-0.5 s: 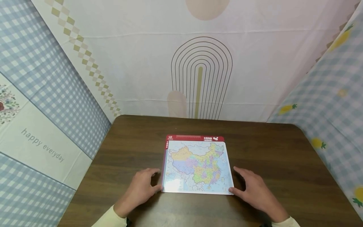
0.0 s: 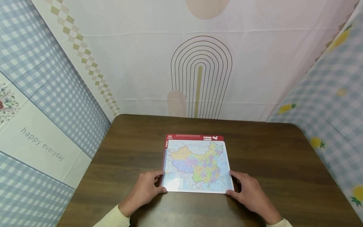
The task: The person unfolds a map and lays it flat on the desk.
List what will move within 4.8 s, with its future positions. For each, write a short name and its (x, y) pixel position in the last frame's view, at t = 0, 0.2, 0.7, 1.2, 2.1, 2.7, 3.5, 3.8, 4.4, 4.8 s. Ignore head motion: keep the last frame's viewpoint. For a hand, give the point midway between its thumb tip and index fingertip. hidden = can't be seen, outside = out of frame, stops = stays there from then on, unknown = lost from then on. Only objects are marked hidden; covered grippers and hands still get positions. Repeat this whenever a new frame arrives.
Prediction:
left hand: (167, 180) (167, 181) (167, 180) (168, 183) (173, 200) (176, 204) (180, 207) (176, 193) (155, 162) (152, 156)
right hand: (229, 182) (229, 182) (229, 182) (229, 180) (230, 170) (229, 163) (228, 159) (224, 163) (205, 186) (195, 198)

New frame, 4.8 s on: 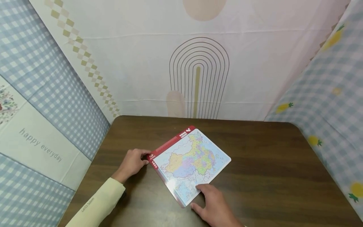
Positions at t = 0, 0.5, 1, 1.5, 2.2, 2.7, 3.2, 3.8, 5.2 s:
folding China map with red border: (189, 163) (189, 163) (190, 163) (190, 163) (189, 164) (189, 161) (188, 160) (187, 158) (187, 155)
left hand: (152, 157) (154, 157) (154, 158) (154, 158) (153, 157) (154, 163) (154, 167) (156, 175) (159, 180)
right hand: (195, 196) (191, 200) (190, 201) (191, 200) (191, 200) (196, 194) (199, 192) (205, 185) (201, 176)

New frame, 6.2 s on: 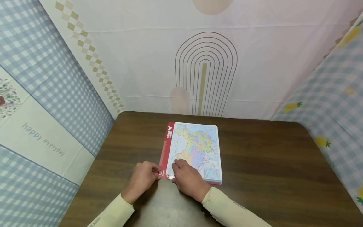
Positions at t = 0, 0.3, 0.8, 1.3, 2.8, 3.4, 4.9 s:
folding China map with red border: (191, 151) (191, 151) (191, 151) (191, 151) (192, 149) (193, 147) (208, 148)
left hand: (163, 174) (162, 174) (162, 174) (162, 174) (162, 174) (163, 171) (151, 172)
right hand: (174, 172) (174, 172) (180, 168) (172, 172) (192, 170) (200, 165) (270, 162)

